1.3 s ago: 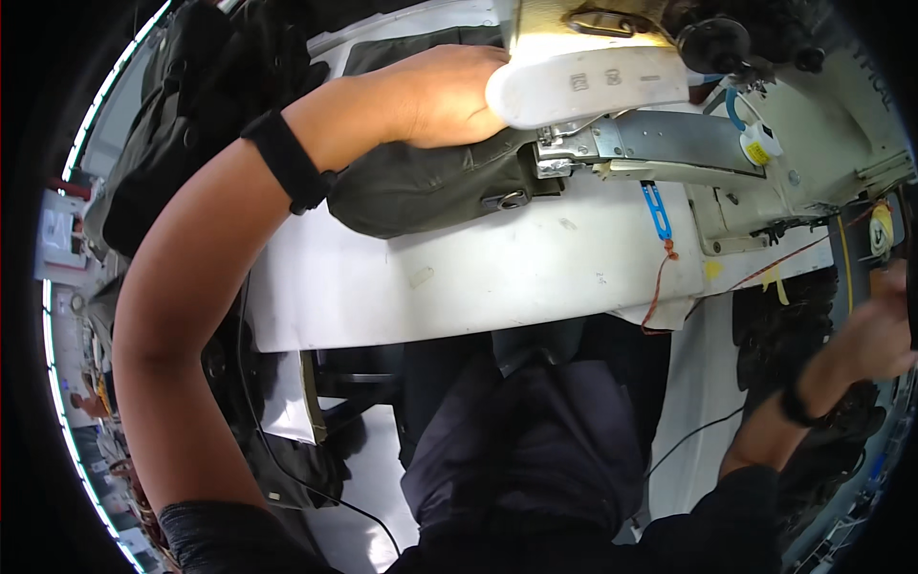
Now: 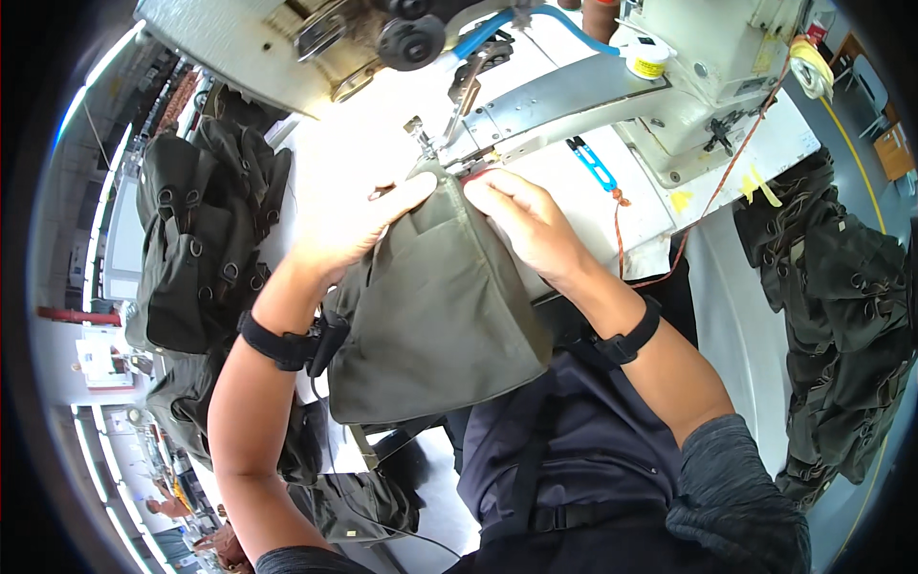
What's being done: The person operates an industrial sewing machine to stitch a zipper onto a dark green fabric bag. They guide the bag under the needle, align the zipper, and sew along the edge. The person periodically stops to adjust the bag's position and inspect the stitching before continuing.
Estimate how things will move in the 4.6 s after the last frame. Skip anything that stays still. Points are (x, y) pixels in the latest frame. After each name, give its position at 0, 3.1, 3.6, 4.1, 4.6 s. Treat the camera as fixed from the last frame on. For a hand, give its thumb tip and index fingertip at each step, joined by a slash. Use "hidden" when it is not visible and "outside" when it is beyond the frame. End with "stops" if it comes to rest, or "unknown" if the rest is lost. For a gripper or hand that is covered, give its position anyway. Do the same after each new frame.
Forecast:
dark green fabric bag: (435, 309) (474, 309) (478, 308) (477, 303) (436, 308)
left hand: (427, 180)/(408, 183) (403, 173)/(405, 172) (403, 175)/(405, 181) (412, 179)/(429, 186) (414, 195)/(424, 199)

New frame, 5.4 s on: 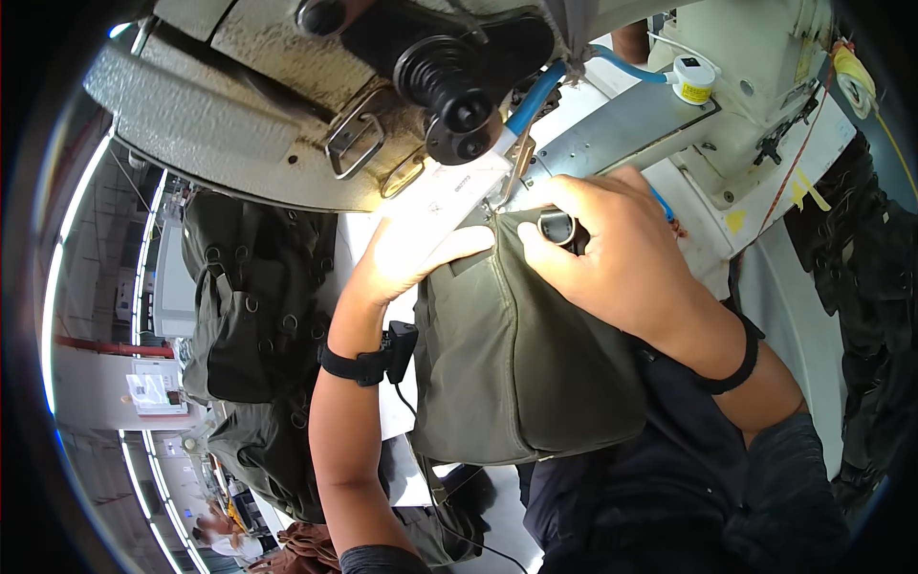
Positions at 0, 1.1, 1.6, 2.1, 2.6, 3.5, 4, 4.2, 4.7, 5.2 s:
dark green fabric bag: (514, 352) (517, 335) (495, 304) (432, 268) (398, 262) (415, 272) (413, 271) (420, 274) (435, 257) (418, 264)
left hand: (477, 244)/(481, 225) (498, 242)/(489, 177) (516, 362)/(487, 231) (498, 320)/(479, 244) (478, 283)/(483, 237) (515, 294)/(493, 239) (524, 275)/(483, 232) (517, 266)/(498, 252) (506, 262)/(494, 258) (478, 234)/(473, 234)
right hand: (538, 232)/(540, 215) (530, 194)/(530, 192) (537, 253)/(537, 241) (513, 288)/(512, 275) (503, 192)/(513, 260) (530, 241)/(513, 250) (537, 249)/(530, 256) (527, 259)/(521, 257) (536, 279)/(536, 275) (518, 237)/(522, 248)

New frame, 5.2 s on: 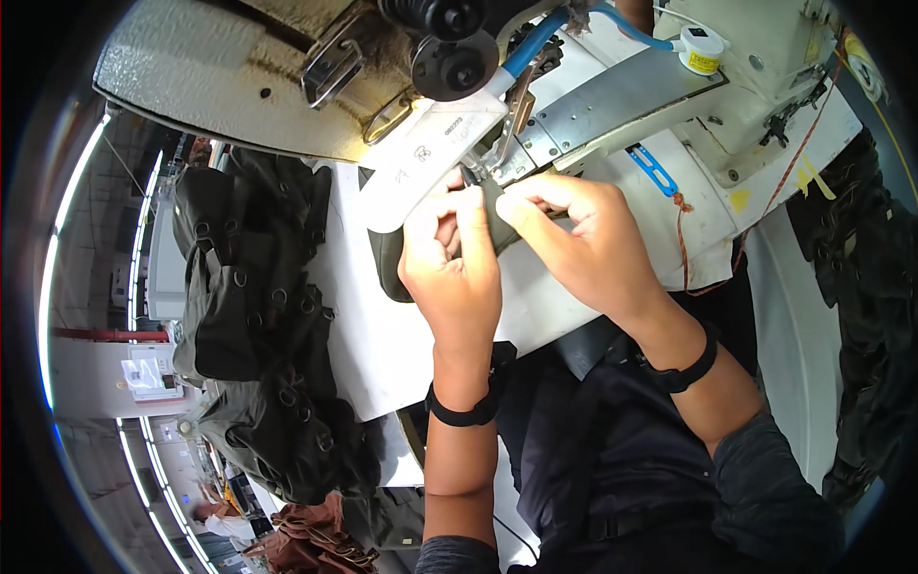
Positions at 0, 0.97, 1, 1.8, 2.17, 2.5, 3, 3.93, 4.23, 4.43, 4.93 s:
dark green fabric bag: (409, 230) (428, 226) (427, 225) (433, 212) (432, 200) (427, 201) (421, 201) (414, 188) (418, 184) (416, 184) (435, 194)
left hand: (472, 200)/(467, 200) (521, 262)/(500, 221) (522, 261)/(498, 220) (503, 247)/(487, 193) (478, 231)/(491, 200) (477, 236)/(487, 201) (483, 233)/(490, 195) (481, 231)/(489, 196) (494, 228)/(498, 198) (475, 230)/(485, 199) (443, 215)/(443, 181)
right hand: (515, 201)/(519, 214) (534, 223)/(522, 229) (533, 222)/(522, 229) (521, 171)/(566, 203) (537, 153)/(551, 165) (534, 125)/(512, 129) (522, 157)/(546, 157) (638, 123)/(637, 84) unknown

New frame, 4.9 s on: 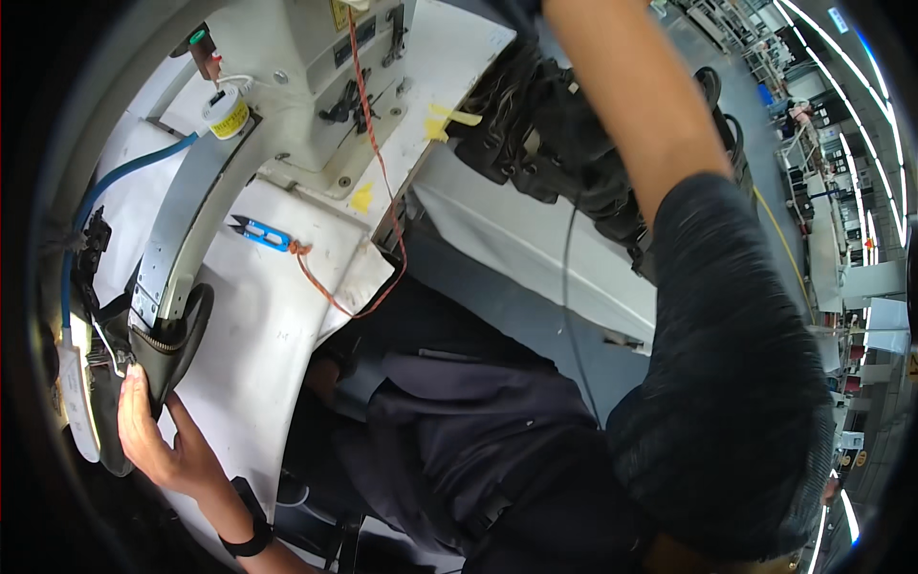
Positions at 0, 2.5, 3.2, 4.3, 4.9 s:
dark green fabric bag: (136, 380) (121, 377) (115, 381) (149, 345) (151, 340)
left hand: (153, 390)/(132, 369) (179, 378)/(158, 356) (203, 307)/(118, 368) (166, 380)/(147, 361) (155, 371)/(137, 361)

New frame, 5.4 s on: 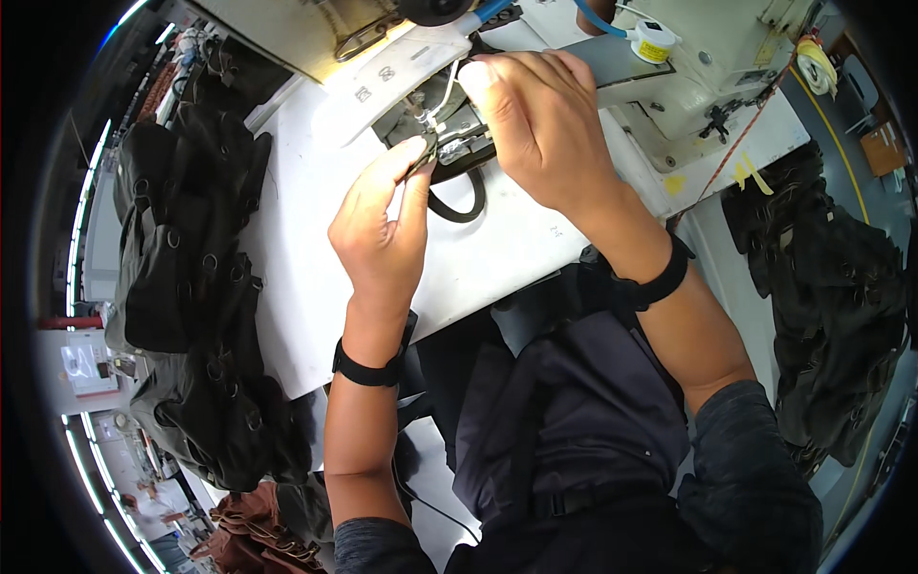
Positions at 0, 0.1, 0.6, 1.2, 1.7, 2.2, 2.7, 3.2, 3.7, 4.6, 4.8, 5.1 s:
left hand: (423, 169)/(415, 150) (426, 168)/(416, 151) (430, 182)/(429, 163) (422, 180)/(420, 154) (415, 169)/(407, 153) (418, 165)/(410, 147) (406, 159)/(402, 147) (423, 150)/(416, 143) (415, 184)/(412, 164) (424, 198)/(428, 169) (433, 195)/(435, 166) (433, 188)/(431, 167)
right hand: (445, 112)/(478, 78) (448, 108)/(483, 77) (475, 176)/(462, 164) (448, 171)/(438, 178) (440, 170)/(441, 179) (441, 168)/(445, 192) (437, 173)/(440, 186) (444, 167)/(458, 186) (451, 181)/(445, 203) (462, 181)/(450, 209) (467, 167)/(455, 199) (452, 158)/(439, 183)

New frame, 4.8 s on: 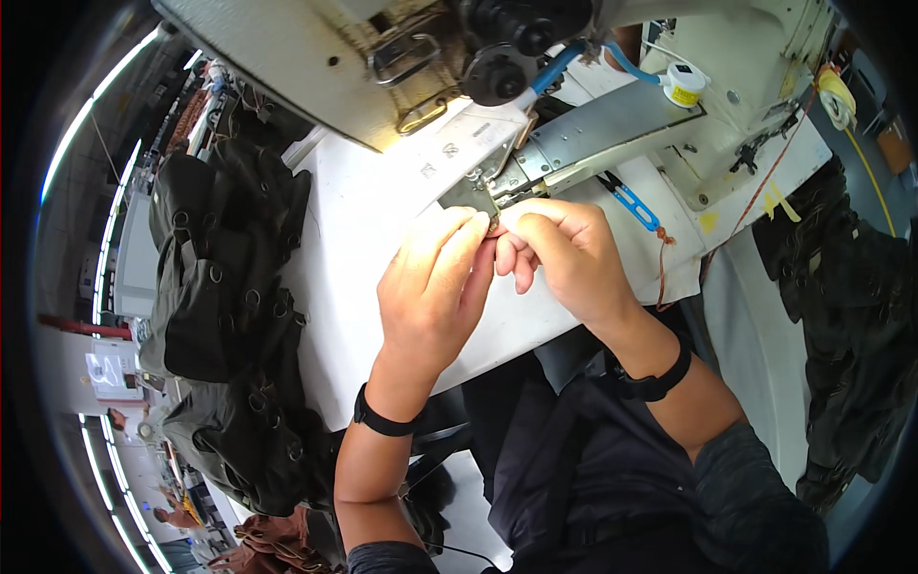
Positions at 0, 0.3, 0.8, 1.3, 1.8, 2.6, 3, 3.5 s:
left hand: (482, 247)/(485, 221) (481, 239)/(480, 221) (474, 236)/(474, 219) (471, 227)/(472, 207) (461, 231)/(472, 210) (466, 219)/(469, 207) (465, 217)/(461, 201) (451, 210)/(459, 196)
right hand: (515, 221)/(504, 252) (500, 212)/(488, 237) (500, 210)/(501, 244) (497, 208)/(484, 232) (508, 211)/(483, 229) (500, 211)/(482, 228) (508, 209)/(479, 227) (547, 223)/(510, 233)

